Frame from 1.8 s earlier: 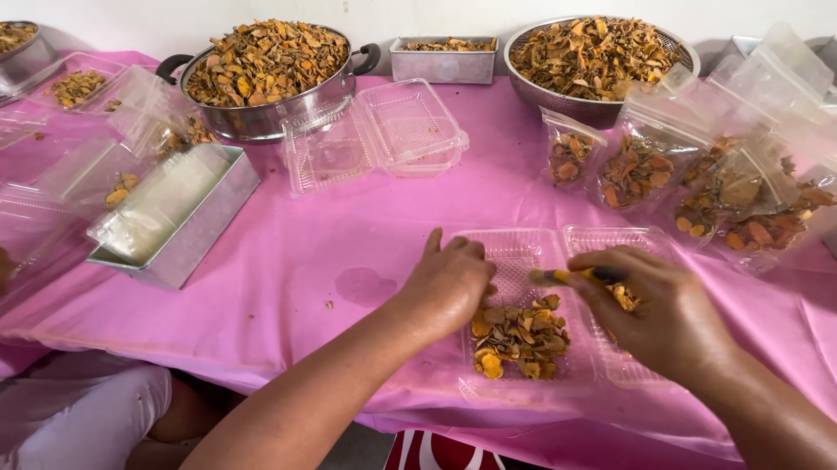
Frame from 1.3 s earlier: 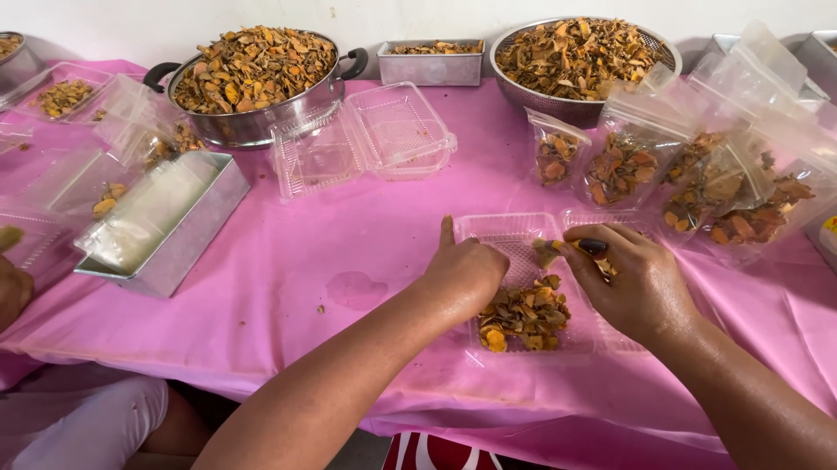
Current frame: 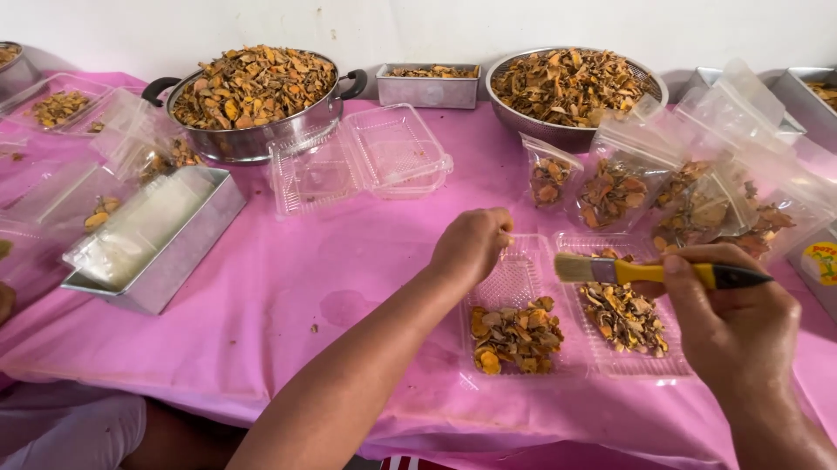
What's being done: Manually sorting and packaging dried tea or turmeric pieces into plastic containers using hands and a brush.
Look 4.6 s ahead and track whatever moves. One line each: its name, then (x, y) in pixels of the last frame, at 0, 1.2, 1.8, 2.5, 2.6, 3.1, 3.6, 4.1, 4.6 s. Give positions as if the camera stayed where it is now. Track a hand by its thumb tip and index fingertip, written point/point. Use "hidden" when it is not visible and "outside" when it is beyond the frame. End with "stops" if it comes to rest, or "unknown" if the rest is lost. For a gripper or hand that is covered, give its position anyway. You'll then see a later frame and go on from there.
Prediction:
yellow-handled paintbrush: (654, 273) (692, 296) (699, 304) (697, 314) (694, 317) (668, 319) (680, 322) (687, 334) (648, 346)
small dried turmeric slice: hidden hidden hidden (538, 307) (536, 312) (530, 269) (500, 262) hidden hidden
left hand: (503, 243)/(509, 242) (522, 336)/(525, 332) (548, 328)/(550, 322) (533, 293)/(541, 305) (529, 292)/(543, 298) (527, 269)/(527, 237) (474, 260)/(501, 259) (475, 321)/(502, 332) (517, 325)/(538, 278)
right hand: (667, 265)/(666, 260) (714, 280)/(707, 277) (721, 287)/(711, 291) (717, 301)/(710, 299) (715, 305)/(708, 304) (682, 324)/(669, 314) (693, 315)/(682, 309) (706, 321)/(686, 320) (660, 351)/(647, 339)

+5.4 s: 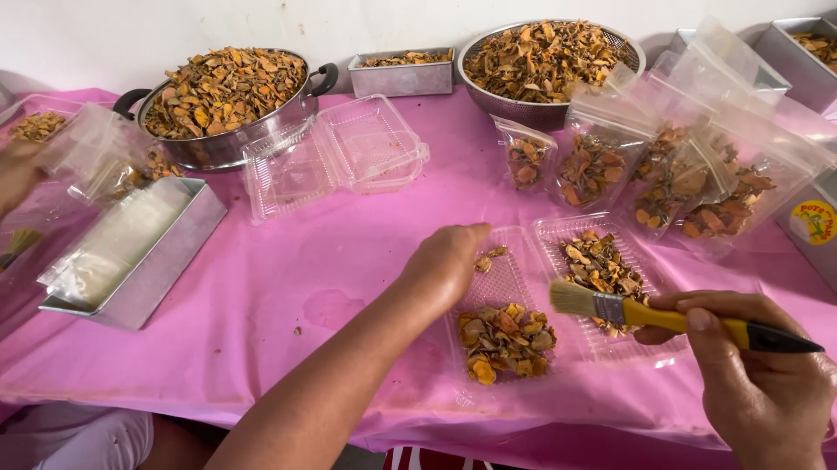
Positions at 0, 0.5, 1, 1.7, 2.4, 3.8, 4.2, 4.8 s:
yellow-handled paintbrush: (672, 320) (687, 327) (686, 324) (624, 323) (681, 333) (667, 342) (670, 343) (642, 343)
pale dried turmeric slice: hidden hidden hidden (517, 266) hidden (488, 256) (497, 275) (497, 275)
left hand: (458, 262)/(491, 235) (489, 308)/(504, 316) (516, 318)/(524, 315) (521, 269)/(522, 250) (495, 323)/(502, 329) (472, 261)/(470, 266) (467, 323)/(477, 335) (522, 289)/(532, 267)
right hand: (693, 308)/(676, 304) (707, 315)/(690, 312) (710, 311)/(689, 307) (648, 322)/(637, 311) (703, 324)/(689, 321) (684, 332)/(669, 335) (684, 333)/(674, 339) (674, 342)/(661, 339)

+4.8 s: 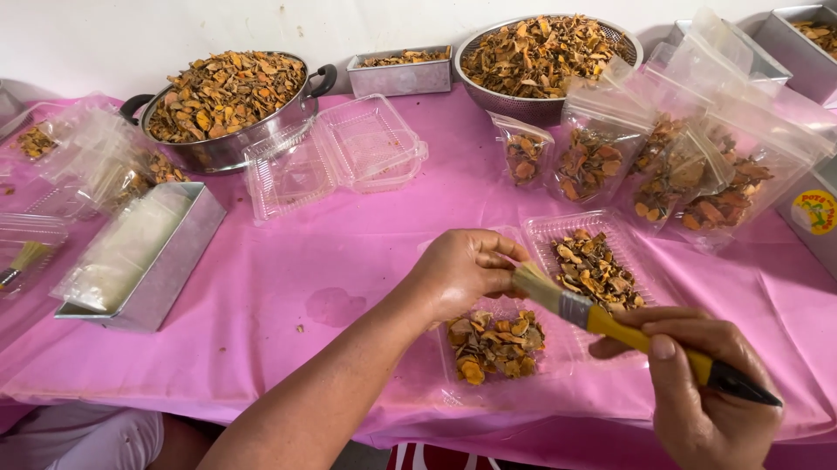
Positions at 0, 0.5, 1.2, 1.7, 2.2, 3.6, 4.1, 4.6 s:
yellow-handled paintbrush: (633, 336) (678, 301) (675, 326) (674, 327) (619, 333) (736, 356) (621, 328) (658, 324)
left hand: (518, 285)/(528, 262) (506, 252)/(510, 233) (454, 317)/(464, 328) (468, 314)/(484, 319) (501, 288)/(513, 278) (517, 337)/(518, 324) (512, 275)/(514, 276) (488, 248)/(496, 254)
right hand: (664, 334)/(652, 332) (720, 301)/(704, 299) (709, 322)/(697, 325) (707, 320)/(693, 320) (646, 331)/(632, 331) (788, 347)/(762, 347) (663, 331)/(650, 314) (688, 324)/(681, 315)

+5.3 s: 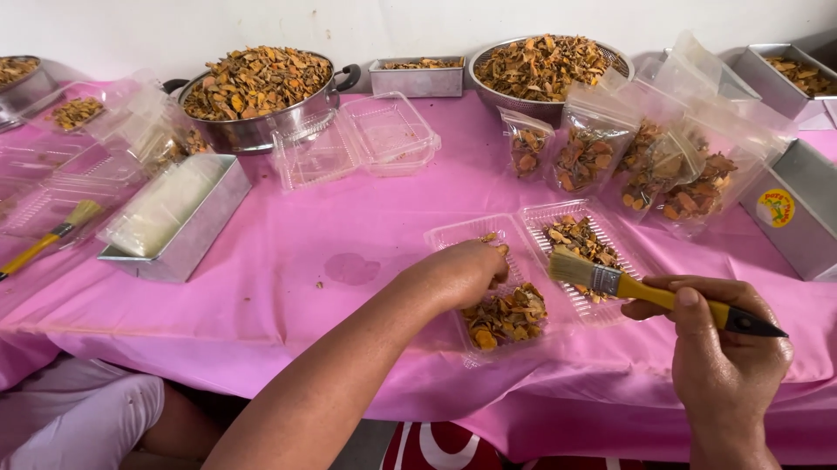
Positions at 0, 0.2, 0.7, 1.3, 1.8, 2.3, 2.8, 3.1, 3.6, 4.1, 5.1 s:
yellow-handled paintbrush: (658, 296) (663, 299) (663, 302) (638, 306) (657, 303) (657, 313) (601, 303) (610, 280) (667, 293) (680, 307) (648, 341)
left hand: (483, 289)/(494, 293) (504, 299)/(513, 302) (509, 276)/(520, 279) (507, 296)/(506, 298) (481, 237)/(483, 249) (496, 294)/(503, 299) (503, 269)/(507, 271) (509, 275)/(509, 273) (497, 259)/(507, 264) (513, 280)/(524, 289) (510, 278)/(522, 260)
right hand: (682, 288)/(672, 289) (689, 290)/(677, 291) (685, 292)/(674, 296) (652, 301)/(647, 296) (677, 288)/(661, 293) (678, 296)/(667, 304) (619, 293)/(612, 290) (626, 280)/(624, 272) (688, 283)/(675, 290) (705, 298)/(698, 305) (661, 349)/(652, 337)

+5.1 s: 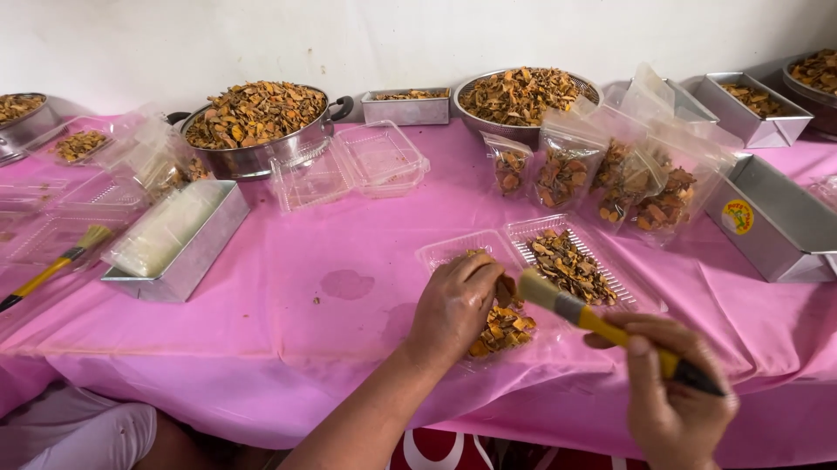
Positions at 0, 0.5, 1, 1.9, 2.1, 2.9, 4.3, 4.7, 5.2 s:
yellow-handled paintbrush: (615, 333) (584, 340) (618, 318) (599, 316) (599, 314) (651, 312) (602, 329) (628, 314) (645, 315)
orange dried turmeric slice: (506, 285) (519, 286) (515, 286) (514, 296) (517, 283) (477, 257) hidden hidden hidden
left hand: (493, 286)/(502, 268) (507, 282)/(517, 276) (511, 288)/(511, 291) (505, 293)/(510, 291) (521, 291)/(523, 293) (467, 265)/(474, 271) (510, 295)/(515, 275) (498, 261)/(504, 251) (473, 306)/(490, 310)
right hand: (626, 339)/(618, 329) (593, 342)/(584, 331) (626, 321)/(620, 316) (620, 305)/(610, 305) (614, 309)/(609, 309) (668, 304)/(660, 304) (620, 324)/(605, 323) (647, 310)/(636, 308) (666, 311)/(653, 307)

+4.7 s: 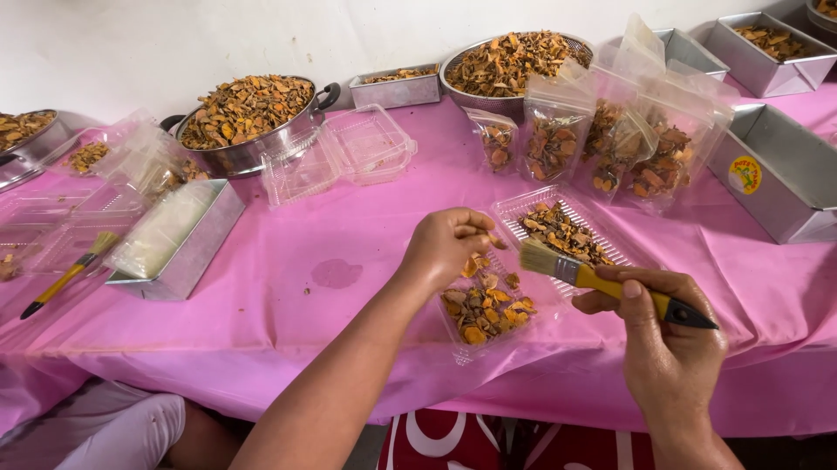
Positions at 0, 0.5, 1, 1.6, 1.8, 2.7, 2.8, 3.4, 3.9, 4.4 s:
yellow-handled paintbrush: (612, 287) (628, 288) (621, 289) (631, 285) (644, 283) (634, 286) (614, 284) (629, 277) (650, 280) (653, 284)
left hand: (487, 240)/(492, 229) (466, 287)/(484, 290) (500, 258)/(502, 251) (488, 249)/(485, 250) (458, 245)/(461, 249) (497, 277)/(499, 286) (504, 274)/(508, 273) (495, 246)/(495, 247) (471, 288)/(472, 298) (442, 290)/(463, 292)
right hand: (630, 282)/(621, 280) (648, 282)/(637, 278) (639, 285)/(625, 284) (648, 270)/(633, 272) (667, 266)/(647, 274) (657, 276)/(642, 278) (637, 283)/(626, 279) (654, 269)/(642, 268) (677, 269)/(670, 279) (679, 272)/(671, 284)

